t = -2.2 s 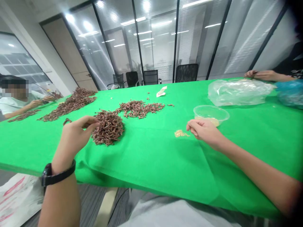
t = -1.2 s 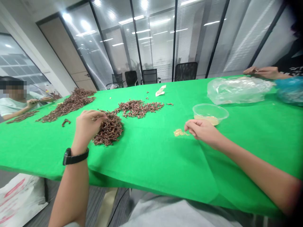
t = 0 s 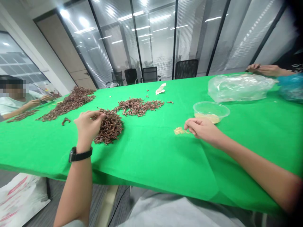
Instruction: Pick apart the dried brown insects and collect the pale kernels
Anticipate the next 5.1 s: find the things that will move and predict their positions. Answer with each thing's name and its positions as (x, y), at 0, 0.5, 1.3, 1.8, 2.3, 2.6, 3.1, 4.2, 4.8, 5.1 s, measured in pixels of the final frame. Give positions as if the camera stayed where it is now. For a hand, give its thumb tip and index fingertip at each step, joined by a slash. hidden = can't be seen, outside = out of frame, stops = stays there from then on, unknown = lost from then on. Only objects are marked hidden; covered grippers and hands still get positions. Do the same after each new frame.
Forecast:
left hand: (104, 114)/(103, 116) (105, 114)/(103, 116) (106, 114)/(105, 117) (107, 115)/(108, 117) (112, 119)/(111, 119) (113, 119)/(112, 119) (113, 119)/(112, 119) (112, 119)/(114, 119) (114, 118)/(112, 118) (115, 118)/(113, 119)

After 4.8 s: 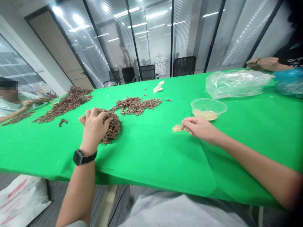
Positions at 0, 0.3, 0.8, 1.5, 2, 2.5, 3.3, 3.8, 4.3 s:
left hand: (112, 118)/(110, 118) (112, 118)/(111, 119) (112, 117)/(112, 118) (110, 116)/(112, 115) (142, 105)/(143, 106) (157, 100)/(150, 97) (150, 98)/(144, 97) (155, 107)/(151, 106) (156, 104)/(152, 105)
right hand: (182, 125)/(182, 131) (182, 125)/(182, 131) (182, 125)/(182, 131) (182, 125)/(182, 131) (183, 125)/(181, 125) (183, 125)/(179, 125) (182, 126)/(177, 128) stops

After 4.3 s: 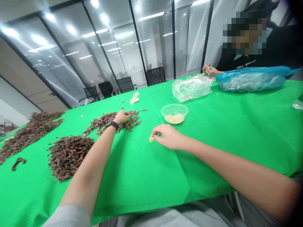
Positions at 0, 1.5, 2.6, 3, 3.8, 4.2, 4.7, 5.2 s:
dried brown insect: hidden (147, 138) (57, 135) (52, 143) (58, 141) (53, 143) (57, 144) (58, 143)
left hand: (133, 117)/(130, 119) (152, 141)/(151, 140) (53, 137)/(55, 135) (50, 140)/(51, 142) (52, 142)/(56, 142) (51, 146)/(51, 144) (52, 152)/(55, 150) (54, 150)/(57, 150)
right hand: (155, 137)/(153, 139) (150, 139)/(154, 140) (149, 142)/(152, 142) stops

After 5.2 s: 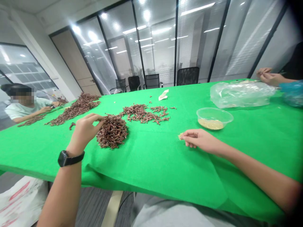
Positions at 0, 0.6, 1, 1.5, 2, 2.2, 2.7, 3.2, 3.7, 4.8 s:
left hand: (104, 121)/(105, 121) (105, 121)/(106, 121) (106, 122)/(106, 120) (114, 119)/(118, 118) (115, 120)/(120, 119) (115, 120)/(119, 118) (140, 113)/(143, 111) (149, 113)/(155, 110) (153, 114)/(153, 114) (155, 121)/(153, 117)
right hand: (180, 139)/(183, 142) (180, 139)/(182, 142) (180, 139)/(182, 142) (180, 139)/(182, 142) (180, 139)/(182, 142) (180, 139)/(181, 142) (180, 139)/(181, 141) (180, 139)/(181, 142) (181, 140)/(181, 142) (195, 126)/(191, 127)

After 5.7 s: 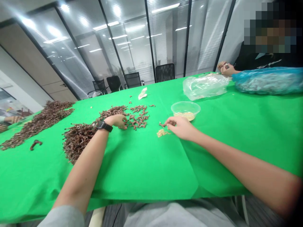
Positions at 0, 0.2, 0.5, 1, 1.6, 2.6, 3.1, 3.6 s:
left hand: (126, 129)/(128, 122) (127, 130)/(129, 124) (127, 125)/(128, 122) (128, 117)/(124, 118) (134, 114)/(132, 116) (144, 114)/(144, 110) (144, 114)/(141, 115) (142, 118)/(144, 111)
right hand: (168, 125)/(165, 127) (167, 126)/(165, 128) (167, 126)/(165, 128) (167, 127)/(165, 129) (167, 128)/(164, 130) (167, 128)/(164, 130) (167, 129)/(163, 131) (162, 128)/(159, 126)

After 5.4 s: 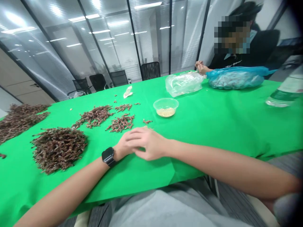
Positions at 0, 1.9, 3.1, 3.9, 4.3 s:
dried brown insect: (147, 122) (148, 121) (138, 129) (132, 129) (134, 127)
left hand: (140, 147)/(147, 139) (125, 132)/(129, 131) (138, 133)/(135, 131) (134, 124)/(132, 125) (134, 126)/(130, 125)
right hand: (134, 150)/(123, 149) (151, 123)/(147, 123) (143, 130)/(144, 128) (144, 125)/(143, 126) (144, 123)/(144, 125)

